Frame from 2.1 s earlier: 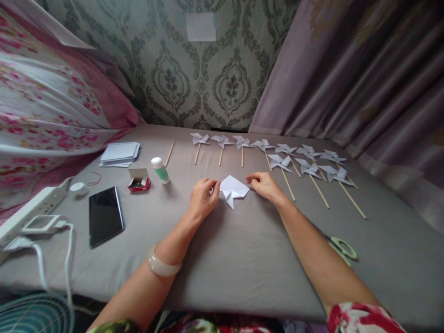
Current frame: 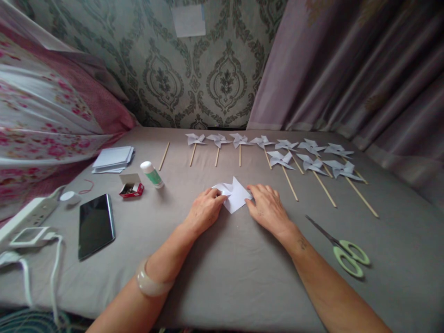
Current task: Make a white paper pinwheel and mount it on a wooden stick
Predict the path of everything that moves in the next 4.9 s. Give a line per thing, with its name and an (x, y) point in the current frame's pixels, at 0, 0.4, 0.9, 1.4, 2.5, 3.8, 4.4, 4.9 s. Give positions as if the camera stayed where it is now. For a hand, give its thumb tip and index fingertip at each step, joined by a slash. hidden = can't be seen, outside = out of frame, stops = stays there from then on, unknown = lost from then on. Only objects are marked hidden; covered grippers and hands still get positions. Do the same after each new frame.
left hand: (222, 201)/(228, 200) (225, 208)/(230, 208) (226, 209)/(229, 211) (226, 208)/(229, 210) (230, 205)/(229, 208) stops
right hand: (247, 200)/(246, 192) (238, 213)/(235, 206) (237, 209)/(236, 213) (238, 205)/(235, 208) (239, 196)/(237, 199) (239, 197)/(237, 199) (238, 197)/(234, 194) (237, 198)/(232, 195)

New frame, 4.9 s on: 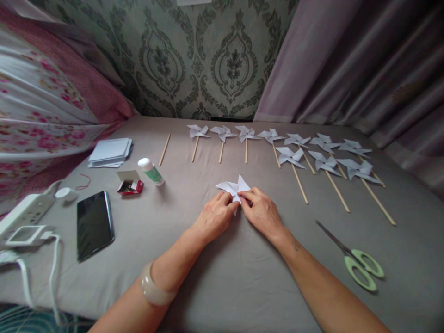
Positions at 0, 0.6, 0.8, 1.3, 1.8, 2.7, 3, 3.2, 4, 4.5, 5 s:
partly folded white paper pinwheel: (236, 191) (233, 194) (231, 194) (233, 196) (238, 197) (239, 200) (244, 205) (244, 205) (238, 197) stops
green and white glue stick: (151, 171) (151, 171) (151, 171) (151, 171) (151, 171) (150, 172) (194, 173) (236, 174) (252, 182) (242, 185) (240, 185)
left hand: (232, 210)/(237, 209) (229, 203)/(233, 205) (224, 197)/(227, 198) (223, 195)/(225, 196) (224, 197)/(227, 197) (162, 175)/(148, 172) unknown
right hand: (242, 199)/(237, 195) (244, 195)/(239, 200) (242, 196)/(239, 202) (246, 196)/(237, 198) (257, 199)/(247, 195) (260, 204)/(249, 197) (260, 197)/(254, 190) (263, 195)/(254, 185) (254, 176)/(255, 167) (242, 184)/(237, 175) (238, 185)/(233, 176)

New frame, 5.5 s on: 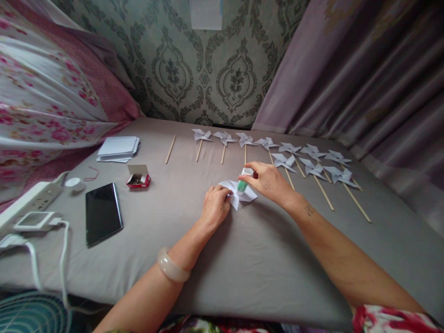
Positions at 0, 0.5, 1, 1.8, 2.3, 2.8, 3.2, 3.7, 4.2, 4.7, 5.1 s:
green and white glue stick: (244, 179) (241, 182) (248, 180) (243, 176) (171, 155) (159, 164) (164, 165) stops
left hand: (228, 198)/(233, 195) (228, 198)/(233, 195) (229, 198)/(233, 195) (242, 189)/(236, 177) (180, 162)/(174, 156) (167, 168)/(162, 166) (170, 169)/(164, 166) (172, 170)/(164, 166) (176, 183)/(161, 181) (198, 180)/(195, 186) (234, 196)/(236, 192)
right hand: (240, 177)/(242, 170) (240, 181)/(233, 173) (250, 177)/(244, 171) (251, 182)/(252, 184) (257, 178)/(254, 180) (260, 183)/(257, 183) (256, 186)/(253, 188) (251, 193)/(247, 192) (247, 203)/(243, 199) (245, 202)/(244, 202) (245, 198)/(244, 200)

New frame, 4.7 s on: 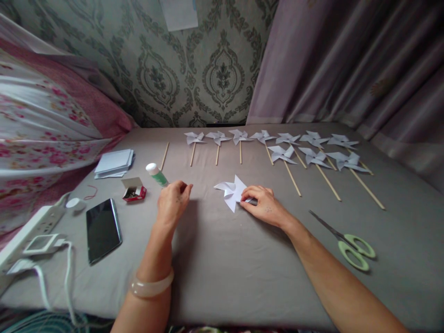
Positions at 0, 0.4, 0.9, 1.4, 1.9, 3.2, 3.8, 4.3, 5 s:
left hand: (191, 186)/(189, 192) (229, 198)/(231, 194) (231, 201)/(234, 198) (233, 202)/(237, 198) (232, 203)/(237, 199) (231, 204)/(236, 198) (232, 204)/(236, 198) (233, 204)/(235, 199) (228, 200)/(229, 199)
right hand: (242, 203)/(241, 204) (242, 199)/(241, 201) (241, 196)/(242, 199) (241, 196)/(242, 199) (241, 196)/(243, 200) (241, 196)/(242, 199) (240, 196)/(235, 194) (240, 198)/(235, 196) (237, 192)/(234, 197)

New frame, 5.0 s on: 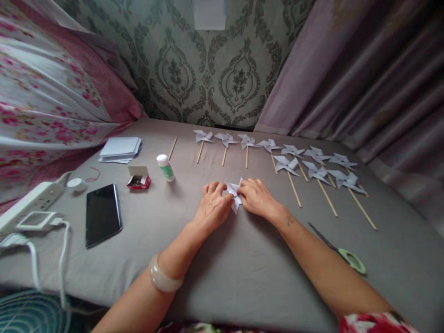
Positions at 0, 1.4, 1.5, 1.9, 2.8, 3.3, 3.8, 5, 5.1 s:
left hand: (233, 201)/(233, 200) (224, 198)/(226, 194) (226, 198)/(227, 194) (234, 199)/(234, 198) (237, 199)/(237, 199) (238, 200)/(237, 201) (242, 210)/(241, 205) stops
right hand: (241, 194)/(238, 199) (252, 211)/(245, 206) (249, 210)/(246, 205) (237, 210)/(237, 210) (247, 201)/(240, 195) (246, 202)/(237, 195) (246, 197)/(238, 197) (250, 210)/(245, 208) (250, 210)/(245, 208)

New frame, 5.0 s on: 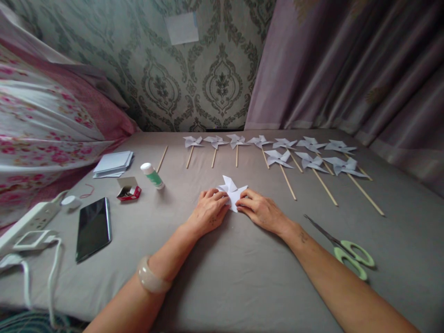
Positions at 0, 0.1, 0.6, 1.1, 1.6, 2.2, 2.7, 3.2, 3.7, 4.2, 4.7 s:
right hand: (239, 209)/(235, 208) (240, 209)/(235, 208) (238, 208)/(236, 210) (245, 207)/(235, 203) (245, 207)/(235, 203) (239, 208)/(235, 206) (237, 210)/(234, 212) (236, 206)/(232, 207) (234, 196)/(231, 192) stops

